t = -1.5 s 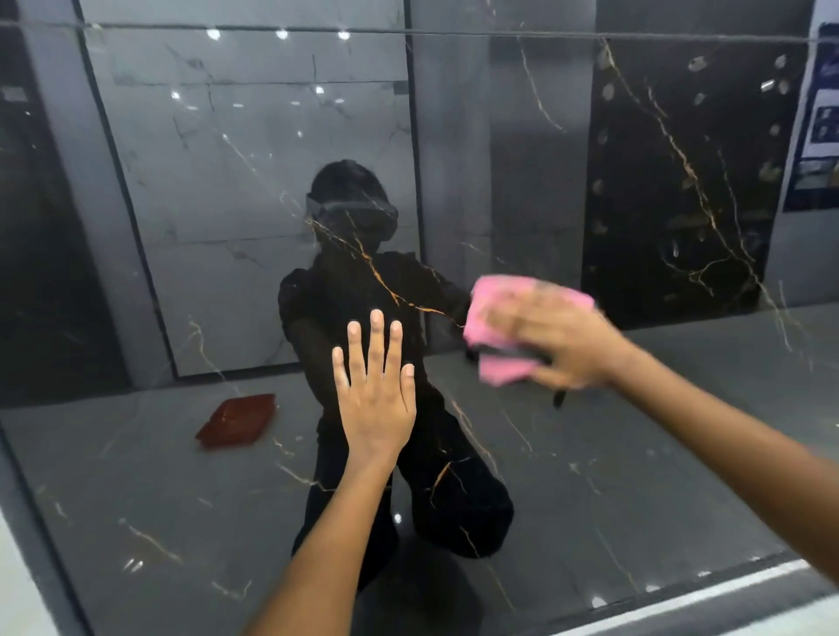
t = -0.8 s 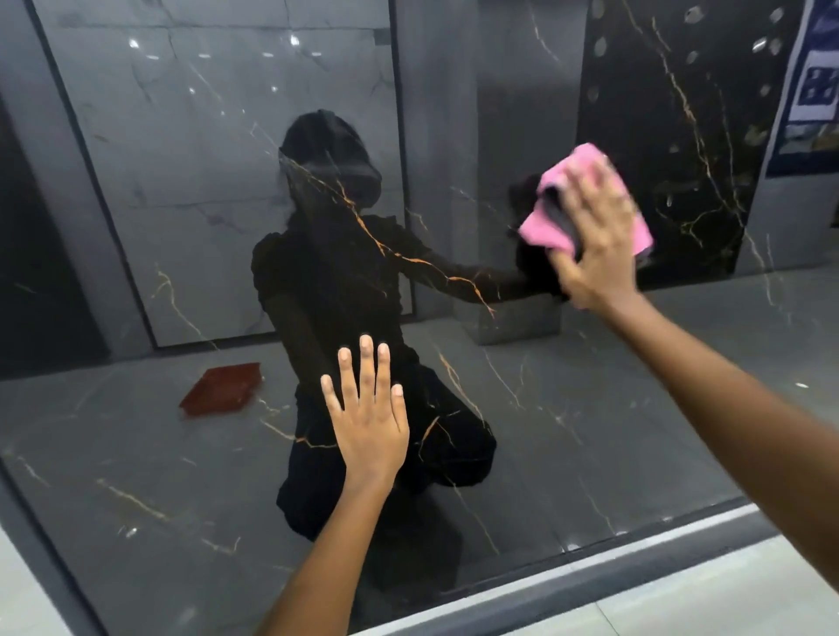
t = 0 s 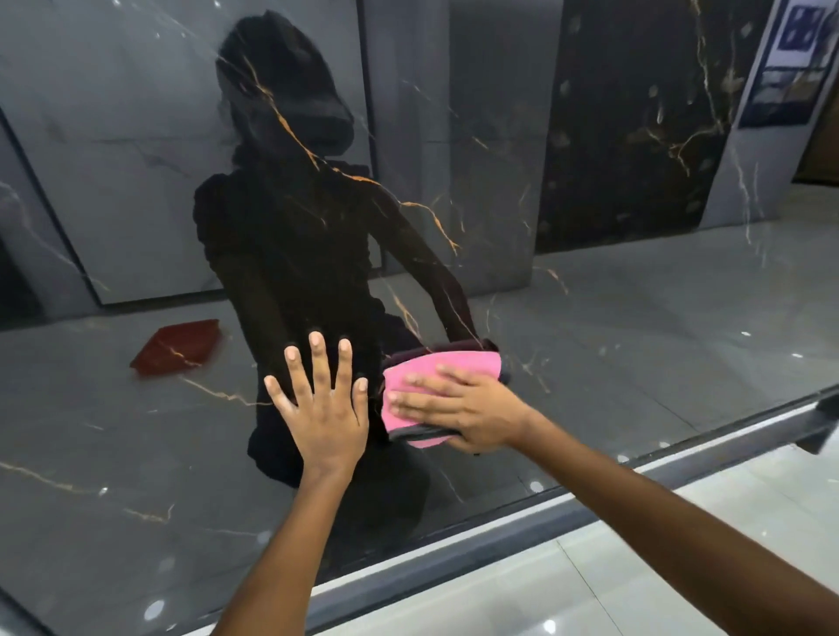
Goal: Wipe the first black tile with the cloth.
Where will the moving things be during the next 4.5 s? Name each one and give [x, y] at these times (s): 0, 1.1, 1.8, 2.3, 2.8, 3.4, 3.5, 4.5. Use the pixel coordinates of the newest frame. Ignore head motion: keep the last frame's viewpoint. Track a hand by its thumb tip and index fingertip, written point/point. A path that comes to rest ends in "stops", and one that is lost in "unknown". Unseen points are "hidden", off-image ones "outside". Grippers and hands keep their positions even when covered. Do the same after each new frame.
pink cloth with dark trim: [439, 396] [492, 389] [592, 359] [580, 424] [583, 443] [502, 494] [489, 503] [544, 352]
left hand: [354, 375]/[330, 338] [356, 376]/[333, 341] [418, 433]/[395, 400] [418, 434]/[400, 405] [428, 437]/[403, 407] [428, 438]/[403, 410] [429, 439]/[404, 411] [447, 294]/[443, 248]
right hand: [438, 400]/[407, 368] [474, 412]/[457, 379] [559, 374]/[607, 345] [574, 420]/[611, 410] [555, 440]/[579, 452] [502, 479]/[519, 465] [492, 482]/[516, 469] [529, 363]/[566, 314]

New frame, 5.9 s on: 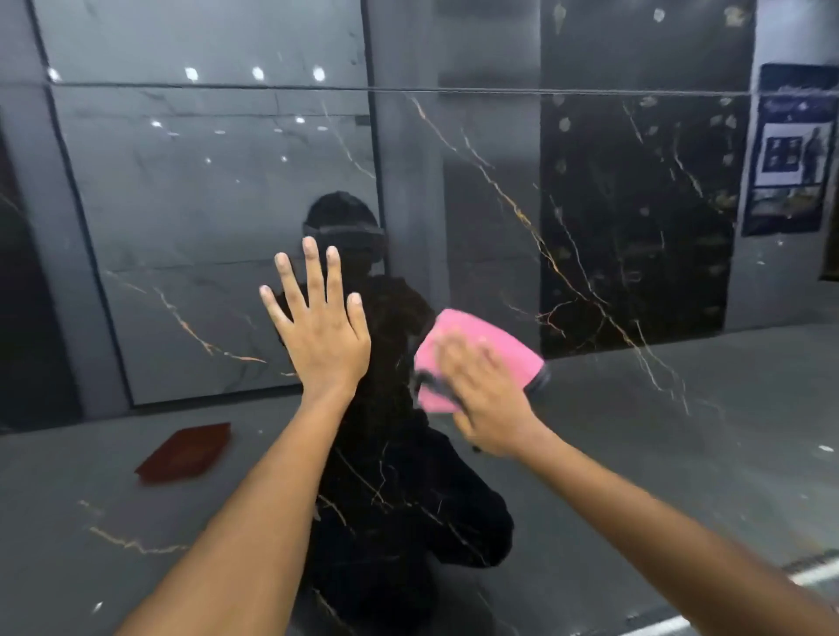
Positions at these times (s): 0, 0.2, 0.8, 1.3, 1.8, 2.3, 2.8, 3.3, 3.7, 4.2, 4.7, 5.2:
pink cloth with dark trim: [476, 361] [535, 257] [562, 162] [546, 126] [606, 137] [585, 140] [636, 143] [618, 171] [611, 196] [552, 276] [487, 414] [522, 360]
left hand: [348, 294]/[320, 247] [346, 294]/[318, 248] [344, 287]/[323, 243] [322, 258]/[294, 211] [324, 264]/[295, 216] [338, 254]/[307, 213] [414, 265]/[381, 222] [412, 266]/[380, 224] [412, 268]/[381, 226] [422, 277]/[389, 232] [391, 423]/[371, 382] [388, 424]/[367, 386]
right hand: [452, 394]/[429, 344] [513, 276]/[495, 238] [538, 165]/[556, 103] [499, 125]/[517, 71] [593, 124]/[635, 88] [549, 158]/[566, 89] [608, 137]/[646, 87] [564, 207]/[583, 140] [604, 209]/[618, 145] [543, 301]/[522, 261] [511, 414]/[470, 386] [511, 387]/[494, 342]

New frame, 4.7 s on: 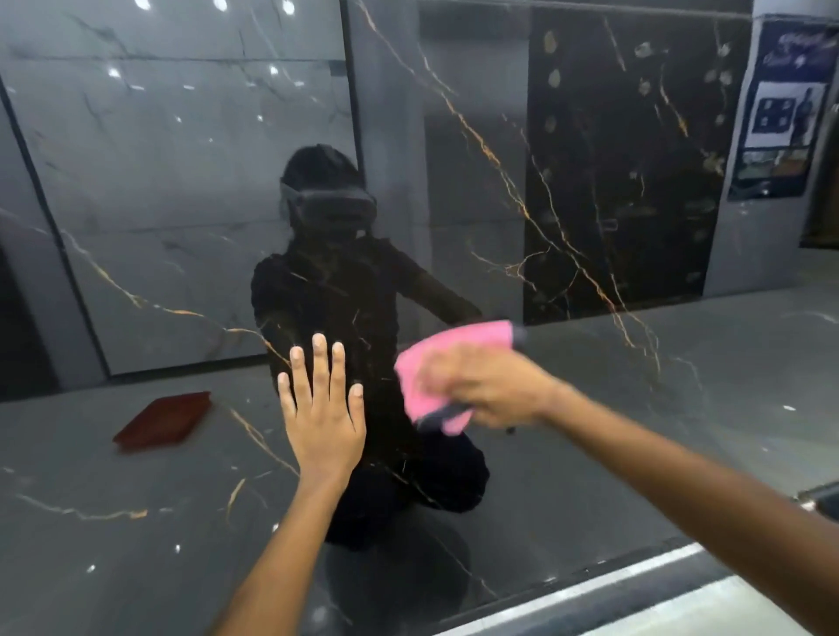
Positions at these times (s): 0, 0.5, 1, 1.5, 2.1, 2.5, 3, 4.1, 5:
pink cloth with dark trim: [452, 372] [490, 315] [438, 332] [498, 302] [530, 317] [483, 491] [455, 454] [500, 545] [529, 473]
left hand: [350, 382]/[326, 339] [347, 383]/[324, 344] [350, 387]/[325, 346] [349, 388]/[326, 348] [382, 406]/[348, 367] [383, 416]/[352, 383] [380, 417]/[352, 382] [398, 470]/[375, 442] [425, 531]/[412, 502]
right hand: [478, 372]/[435, 343] [479, 344]/[460, 296] [461, 325]/[418, 294] [508, 329]/[460, 289] [521, 348]/[491, 302] [498, 511]/[450, 491] [471, 479]/[429, 455] [495, 568]/[468, 531] [510, 528]/[493, 488]

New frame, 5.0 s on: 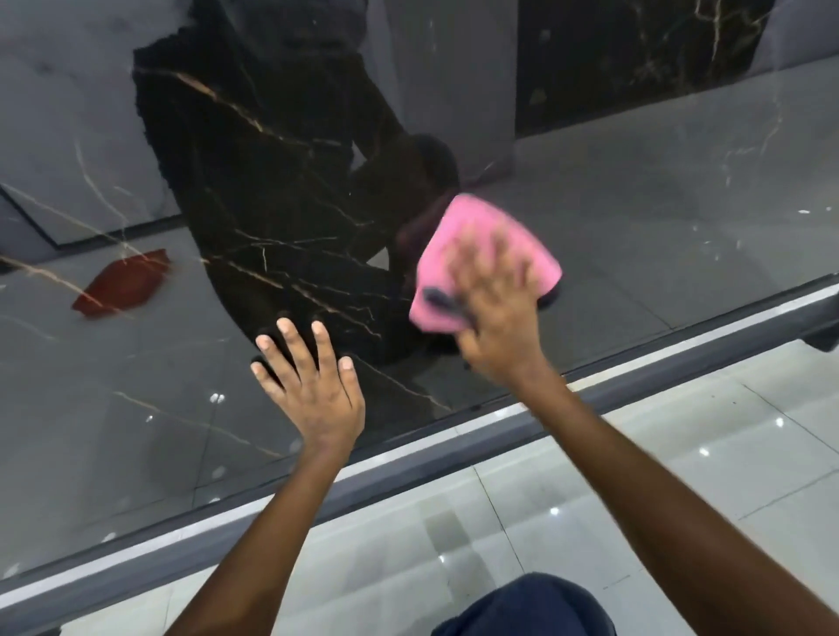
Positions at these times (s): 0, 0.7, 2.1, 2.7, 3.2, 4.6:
pink cloth with dark trim: [481, 264] [514, 378] [512, 257] [515, 155] [478, 204] outside
left hand: [338, 352]/[304, 315] [418, 353]/[409, 319] [412, 192]/[374, 132] [358, 28]/outside outside unknown
right hand: [457, 338]/[425, 287] [516, 362]/[566, 364] [478, 278]/[541, 215] [490, 204]/[500, 80] [496, 208]/[434, 158] outside

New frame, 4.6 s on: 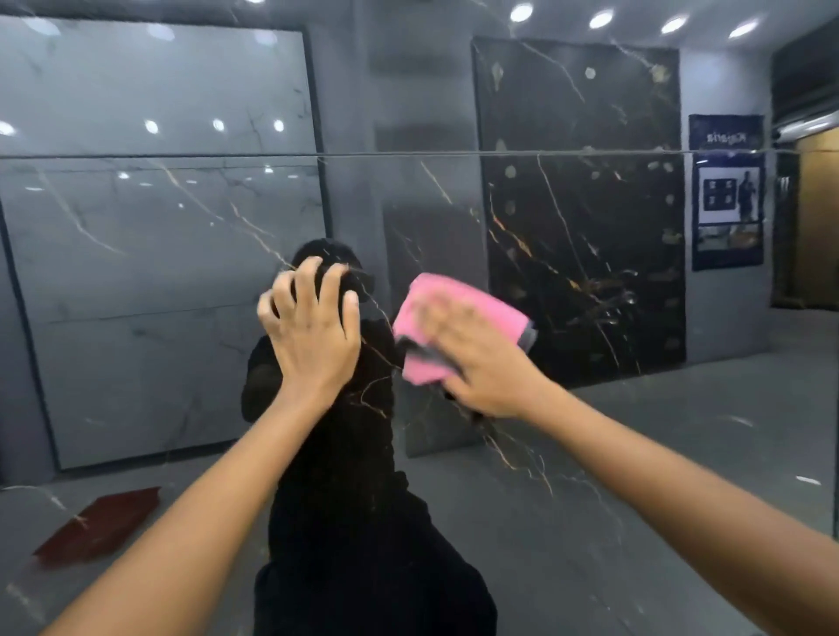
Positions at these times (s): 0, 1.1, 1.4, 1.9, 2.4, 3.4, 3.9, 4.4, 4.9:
pink cloth with dark trim: [460, 329] [479, 217] [518, 279] [520, 232] [540, 361] [591, 438] [557, 445] [630, 464] [604, 492]
left hand: [340, 283]/[326, 247] [328, 246]/[299, 198] [430, 235]/[413, 194] [443, 246]/[417, 197] [482, 331]/[457, 282] [483, 359]/[461, 316] [480, 357]/[457, 317] [505, 494]/[490, 453] [515, 567]/[497, 528]
right hand: [455, 356]/[425, 307] [463, 249]/[441, 201] [507, 311]/[502, 263] [498, 260]/[486, 210] [533, 380]/[524, 332] [570, 481]/[566, 425] [543, 471]/[523, 423] [599, 513]/[613, 455] [583, 512]/[605, 465]

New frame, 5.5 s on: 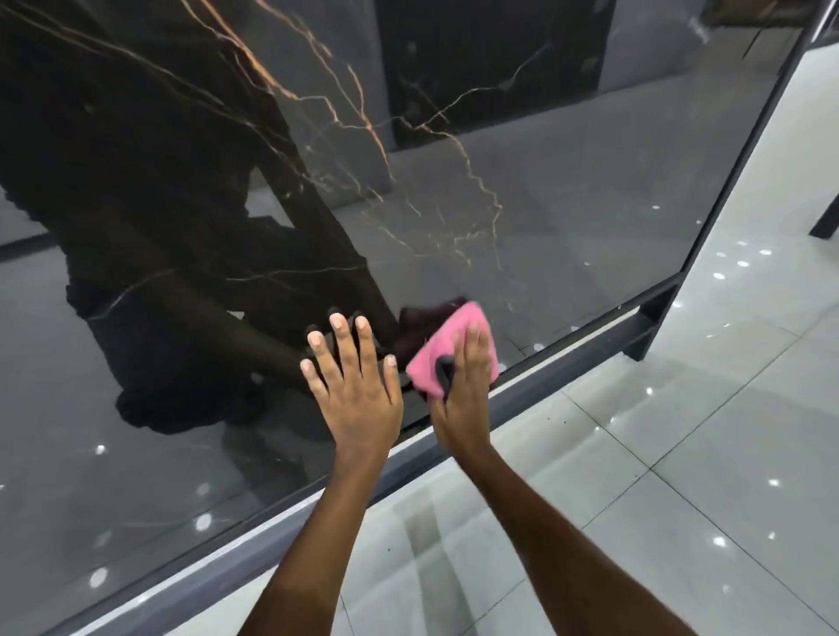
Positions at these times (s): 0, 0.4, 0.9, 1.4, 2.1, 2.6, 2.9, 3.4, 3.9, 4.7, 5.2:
pink cloth with dark trim: [454, 353] [483, 357] [516, 375] [458, 386] [531, 307] [544, 137] [604, 29] outside outside outside outside
left hand: [384, 353]/[345, 317] [379, 355]/[342, 321] [381, 357]/[342, 325] [382, 357]/[338, 326] [392, 360]/[358, 319] [369, 67]/outside [373, 69]/outside [375, 69]/outside unknown
right hand: [432, 374]/[464, 321] [463, 349]/[511, 325] [513, 345]/[541, 341] [455, 363]/[488, 374] [499, 287]/[550, 278] [516, 137]/[586, 87] outside outside outside outside outside

